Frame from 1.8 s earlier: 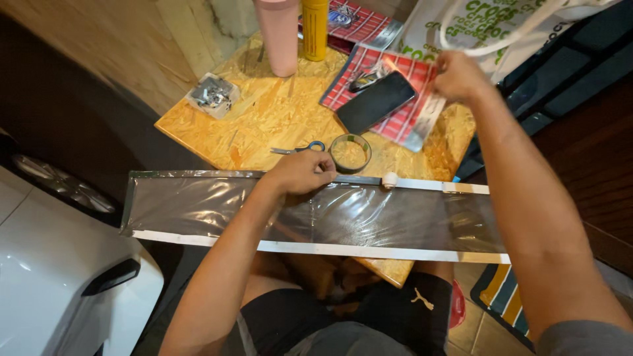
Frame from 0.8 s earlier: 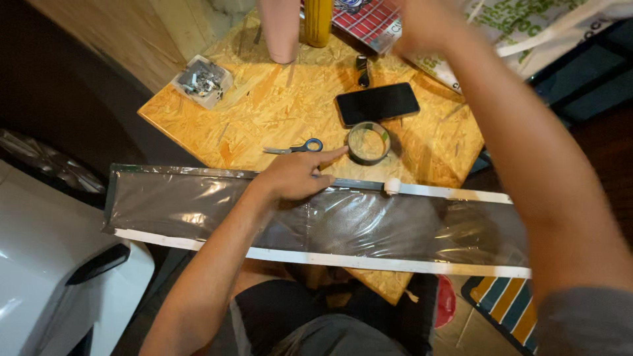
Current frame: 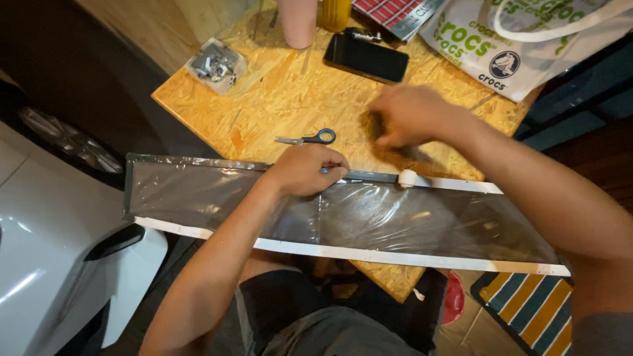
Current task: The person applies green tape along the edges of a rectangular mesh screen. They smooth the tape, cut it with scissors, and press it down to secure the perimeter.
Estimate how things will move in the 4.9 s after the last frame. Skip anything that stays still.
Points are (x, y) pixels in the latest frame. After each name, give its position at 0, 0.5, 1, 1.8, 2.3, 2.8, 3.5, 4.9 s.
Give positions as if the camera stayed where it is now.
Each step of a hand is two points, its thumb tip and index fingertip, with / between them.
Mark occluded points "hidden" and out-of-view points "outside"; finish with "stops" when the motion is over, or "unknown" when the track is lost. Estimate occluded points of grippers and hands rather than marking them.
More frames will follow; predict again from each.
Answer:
long mesh screen with plastic film: (336, 214) (331, 213) (312, 186) (318, 191) (314, 196) (320, 194) (319, 196) (314, 191)
blue-handled scissors: (310, 138) (320, 107) (338, 111) stops
roll of green tape: (381, 129) (413, 115) stops
wad of white tape backing: (407, 178) (407, 178) (410, 176) (417, 172) (418, 171) (422, 175) (436, 175) (449, 171)
left hand: (349, 172)/(351, 170) (346, 174)/(348, 170) (387, 178)/(391, 142) (415, 215)/(392, 155) (418, 246)/(393, 159) (415, 248)/(392, 159) (414, 249)/(392, 159) (405, 243)/(395, 159)
right hand: (375, 144)/(368, 104) (316, 126)/(317, 100) (404, 169)/(399, 158) (426, 182)/(414, 169) (424, 175)/(412, 165) (433, 183)/(400, 167) (447, 183)/(434, 172) (454, 169)/(448, 161)

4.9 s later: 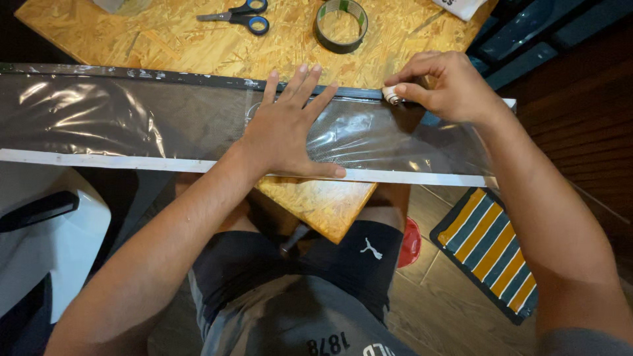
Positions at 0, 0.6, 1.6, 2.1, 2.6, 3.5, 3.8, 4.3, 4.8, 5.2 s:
wad of white tape backing: (392, 95) (392, 96) (403, 99) hidden hidden hidden (421, 110) (438, 105) (453, 105) (462, 105)
left hand: (344, 178)/(330, 84) (340, 179)/(328, 84) (345, 179)/(326, 89) (358, 160)/(330, 85) (397, 164)/(372, 93) (409, 168)/(377, 90) (411, 180)/(373, 92) (406, 182)/(368, 92) stops
right hand: (394, 91)/(388, 82) (385, 88)/(392, 81) (406, 102)/(384, 90) (383, 93)/(391, 88) (395, 99)/(392, 92) (410, 102)/(391, 85) (427, 117)/(410, 96) (446, 107)/(431, 92) (454, 109)/(451, 94) (471, 107)/(455, 89)

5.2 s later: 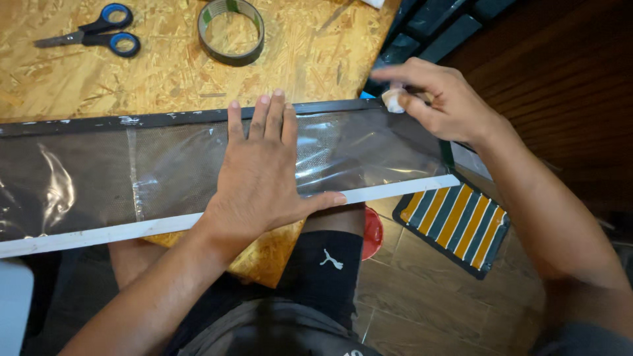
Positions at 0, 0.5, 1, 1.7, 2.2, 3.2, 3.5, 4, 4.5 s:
wad of white tape backing: (394, 100) (407, 98) (410, 99) (415, 100) (425, 102) (436, 98) stops
left hand: (343, 201)/(283, 103) (343, 203)/(294, 100) (385, 203)/(372, 94) (380, 202)/(368, 100) (381, 200)/(367, 100) (381, 206)/(368, 101) (379, 204)/(367, 101) (381, 206)/(366, 102) (375, 207)/(365, 103)
right hand: (403, 101)/(383, 82) (398, 96)/(398, 88) (391, 114)/(385, 94) (422, 98)/(395, 79) (431, 90)/(407, 93) (443, 100)/(428, 87) (449, 99)/(438, 85) (452, 100)/(443, 84) (459, 84)/(429, 84)

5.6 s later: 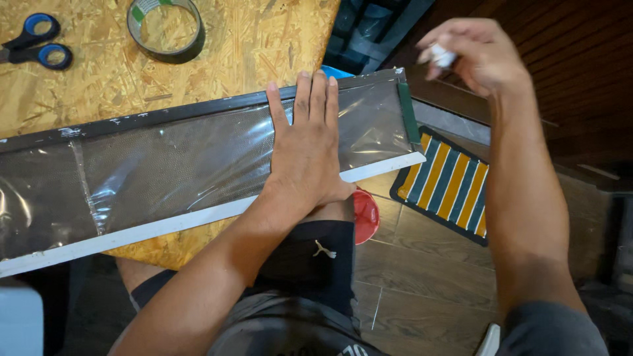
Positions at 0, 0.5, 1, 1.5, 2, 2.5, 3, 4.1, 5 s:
long mesh screen with plastic film: (85, 190) (92, 195) (158, 167) (77, 190) (71, 196) (73, 187) (75, 192) stops
wad of white tape backing: (440, 55) (413, 193) (367, 219) (364, 223) hidden hidden hidden hidden hidden
short black frame strip: (408, 113) (408, 113) (408, 113) (408, 113) (408, 113) (404, 82) (430, 95) (449, 80) (445, 83)
strip of green tape: (408, 113) (408, 113) (408, 113) (408, 113) (408, 113) (419, 105) (431, 96) (455, 82) (500, 92)
left hand: (353, 188)/(325, 80) (383, 182)/(334, 78) (357, 157)/(350, 122) (333, 157)/(308, 93) (359, 192)/(344, 109) (362, 180)/(347, 69) (380, 188)/(358, 69) (456, 57)/(453, 68) (424, 63)/(431, 78)
right hand: (431, 31)/(416, 39) (433, 167)/(396, 175) (374, 214)/(371, 216) (367, 205)/(367, 208) (421, 120)/(430, 118) (398, 87)/(408, 84) (435, 64)/(433, 65) (470, 85)/(470, 83) (540, 83)/(536, 85)

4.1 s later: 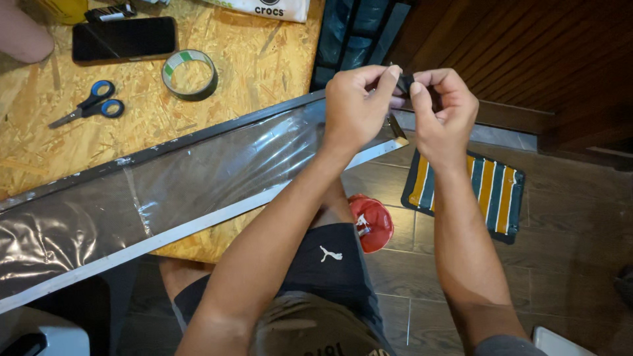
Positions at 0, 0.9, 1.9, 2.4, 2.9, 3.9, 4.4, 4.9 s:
short black frame strip: (404, 85) (403, 87) (394, 87) (388, 93) (341, 175) (301, 186) (289, 202) (291, 203)
strip of green tape: (405, 85) (441, 87) (424, 96) (412, 98) (354, 160) (306, 199) (289, 210) (296, 221)
left hand: (398, 67)/(401, 75) (377, 75)/(387, 85) (386, 81)/(393, 90) (369, 88)/(382, 89) (337, 159)/(359, 144) (300, 215)/(306, 179) (269, 172)/(282, 169) (265, 168)/(272, 175)
right hand: (417, 85)/(417, 84) (465, 75)/(463, 77) (446, 108)/(449, 80) (414, 108)/(417, 89) (389, 150)/(371, 123) (303, 178)/(308, 170) (293, 191)/(279, 178) (299, 196)/(287, 194)

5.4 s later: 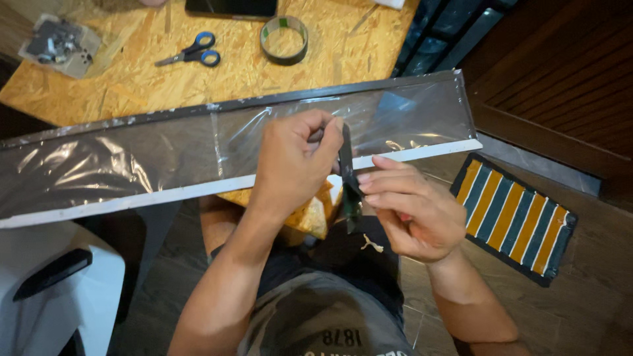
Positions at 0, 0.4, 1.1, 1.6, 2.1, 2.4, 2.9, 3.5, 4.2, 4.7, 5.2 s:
blue-handled scissors: (192, 53) (192, 53) (192, 53) (192, 53) (190, 50) (204, 50) (282, 154) (266, 179) (272, 169) (275, 178) (278, 176)
short black frame strip: (346, 163) (336, 168) (260, 157) (250, 165) (240, 162) (240, 162) (240, 162) hidden hidden hidden hidden
strip of green tape: (352, 203) (345, 208) (346, 210) (281, 161) (198, 154) (147, 135) (152, 101) (176, 102) (185, 101) (194, 105) (213, 109)
left hand: (340, 121)/(343, 137) (327, 119)/(329, 133) (247, 112)/(253, 111) (246, 119)/(243, 107) (193, 160)/(191, 145) (165, 162)/(141, 129) (178, 135)/(139, 95) (199, 143)/(161, 95) (209, 145)/(172, 95) (214, 151)/(182, 101) (229, 153)/(201, 98)
right hand: (370, 197)/(372, 197) (359, 223)/(363, 226) (365, 185)/(372, 157) (290, 135)/(286, 109) (200, 46)/(188, 27) (219, 57)/(217, 39) (264, 176)/(257, 131) (235, 215)/(234, 166) (247, 209)/(264, 174) (246, 218)/(262, 181) (247, 214)/(240, 154)

